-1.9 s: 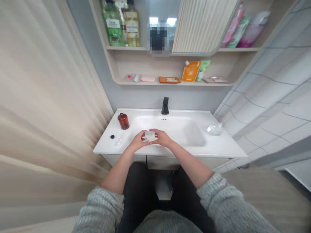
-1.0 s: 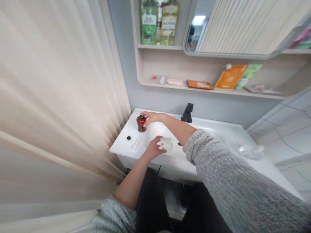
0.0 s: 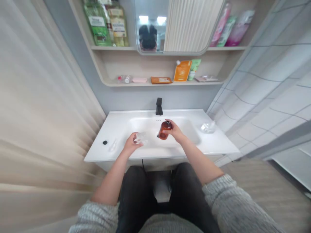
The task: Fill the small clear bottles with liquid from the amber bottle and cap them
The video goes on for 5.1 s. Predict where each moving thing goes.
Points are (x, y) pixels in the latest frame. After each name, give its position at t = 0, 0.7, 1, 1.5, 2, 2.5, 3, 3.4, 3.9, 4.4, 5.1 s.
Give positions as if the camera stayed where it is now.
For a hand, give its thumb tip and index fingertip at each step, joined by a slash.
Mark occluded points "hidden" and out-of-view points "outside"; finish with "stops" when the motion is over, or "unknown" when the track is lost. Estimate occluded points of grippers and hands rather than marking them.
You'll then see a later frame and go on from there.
amber bottle: (165, 130) (162, 138) (162, 138) (162, 136) stops
small clear bottle: (140, 138) (144, 136) (149, 133) (151, 134) stops
left hand: (143, 144)/(139, 135) (148, 142)/(142, 133) (151, 139)/(147, 130) (152, 140)/(151, 130) (152, 141)/(152, 130) (151, 139)/(153, 128) stops
right hand: (163, 131)/(165, 120) (158, 144)/(159, 133) stops

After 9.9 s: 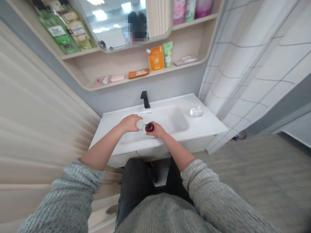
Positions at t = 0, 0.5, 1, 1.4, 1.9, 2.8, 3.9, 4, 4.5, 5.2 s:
small clear bottle: (140, 124) (141, 123) (142, 123) (142, 123) (143, 122) (144, 121) (146, 120) stops
left hand: (137, 129)/(142, 120) (138, 128)/(143, 120) (138, 128)/(143, 119) (138, 127)/(144, 120) (139, 125)/(144, 120) (140, 125)/(145, 121) (142, 123)/(147, 119) stops

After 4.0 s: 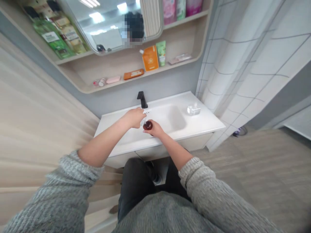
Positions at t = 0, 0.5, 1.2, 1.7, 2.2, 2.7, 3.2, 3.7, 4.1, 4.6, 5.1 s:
amber bottle: (148, 126) (148, 126) (148, 125) (148, 126) (150, 127) (157, 121) (197, 113) (201, 115) stops
small clear bottle: (143, 120) (143, 120) (144, 121) (141, 120) (133, 126) (134, 128) (136, 128) (136, 129) (136, 129) (138, 131) (143, 133)
left hand: (139, 123)/(144, 120) (139, 124)/(144, 119) (140, 124)/(145, 120) (137, 124)/(143, 118) (137, 129)/(131, 125) (138, 131)/(132, 127) (139, 132)/(133, 127) (139, 132)/(133, 127) (139, 132)/(133, 127) (141, 134)/(136, 126) (113, 139)/(111, 137)
right hand: (143, 132)/(147, 123) (143, 132)/(147, 123) (143, 132)/(147, 123) (143, 132)/(147, 122) (145, 130)/(149, 122) (153, 121)/(158, 115) (191, 111)/(199, 106) (195, 113)/(204, 108) (195, 115)/(207, 107) (152, 135)/(151, 126) (142, 138)/(143, 129)

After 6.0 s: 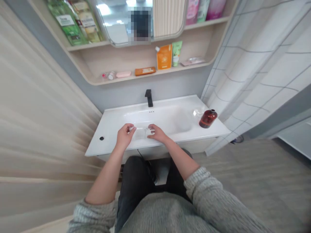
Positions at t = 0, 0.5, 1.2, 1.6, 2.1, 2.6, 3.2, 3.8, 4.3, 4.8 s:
small clear bottle: (148, 133) (150, 132) (150, 131) (150, 131) (150, 132) (151, 131) (150, 132) (152, 139) (106, 128) (106, 131)
white pump cap: (131, 129) (145, 129) (147, 130) (146, 129) (147, 128) (147, 127) (147, 129) (148, 130) hidden hidden
left hand: (135, 128)/(134, 126) (148, 129)/(146, 129) (146, 133)/(148, 127) (147, 133)/(146, 126) (147, 130)/(147, 127) (147, 131)/(147, 125) (148, 129)/(147, 129) (149, 132)/(150, 132) (110, 122)/(105, 123) (105, 122)/(99, 120)
right hand: (148, 137)/(149, 128) (148, 137)/(148, 126) (147, 137)/(148, 127) (147, 137)/(148, 127) (147, 137)/(148, 128) (147, 137)/(148, 128) (147, 138)/(148, 129) (152, 134)/(149, 135) (152, 124)/(150, 131) (150, 130)/(151, 132)

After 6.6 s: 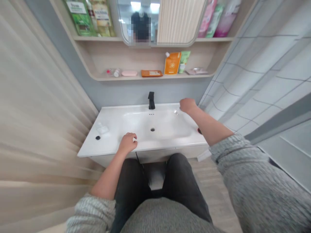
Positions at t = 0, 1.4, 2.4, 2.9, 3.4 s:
left hand: (134, 142)/(137, 140) (150, 141)/(143, 132) (148, 141)/(145, 131) (150, 133)/(149, 130) (146, 135)/(143, 127)

